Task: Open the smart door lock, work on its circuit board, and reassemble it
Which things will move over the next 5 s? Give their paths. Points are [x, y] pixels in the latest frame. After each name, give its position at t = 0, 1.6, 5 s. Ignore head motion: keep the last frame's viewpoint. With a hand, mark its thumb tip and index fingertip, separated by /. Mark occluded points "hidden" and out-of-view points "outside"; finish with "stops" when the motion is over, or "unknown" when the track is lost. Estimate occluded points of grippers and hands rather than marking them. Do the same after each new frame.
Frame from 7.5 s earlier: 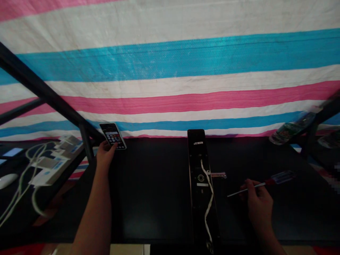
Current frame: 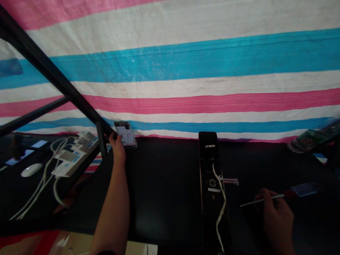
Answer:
left hand: [119, 136]/[115, 131] [122, 136]/[122, 134] [122, 140]/[122, 137]

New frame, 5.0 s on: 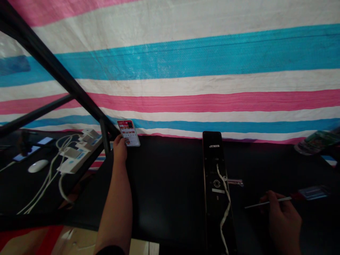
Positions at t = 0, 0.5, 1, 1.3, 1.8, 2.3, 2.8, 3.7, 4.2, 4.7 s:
left hand: [126, 138]/[125, 135] [124, 138]/[125, 135] [126, 137]/[123, 132] [129, 136]/[116, 130] [124, 130]/[124, 133] [127, 136]/[126, 135] [125, 138]/[124, 134] [125, 137]/[124, 134] [127, 135]/[126, 135] [127, 138]/[126, 135]

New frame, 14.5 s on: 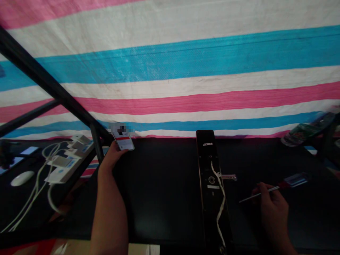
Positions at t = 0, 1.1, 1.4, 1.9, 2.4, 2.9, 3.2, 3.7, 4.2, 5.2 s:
left hand: [129, 149]/[123, 140] [130, 149]/[122, 139] [130, 149]/[122, 139] [128, 146]/[122, 139] [122, 140]/[117, 138] [122, 140]/[116, 137] [122, 140]/[116, 137] [123, 140]/[116, 137] [126, 138]/[112, 130] [115, 139]/[116, 137]

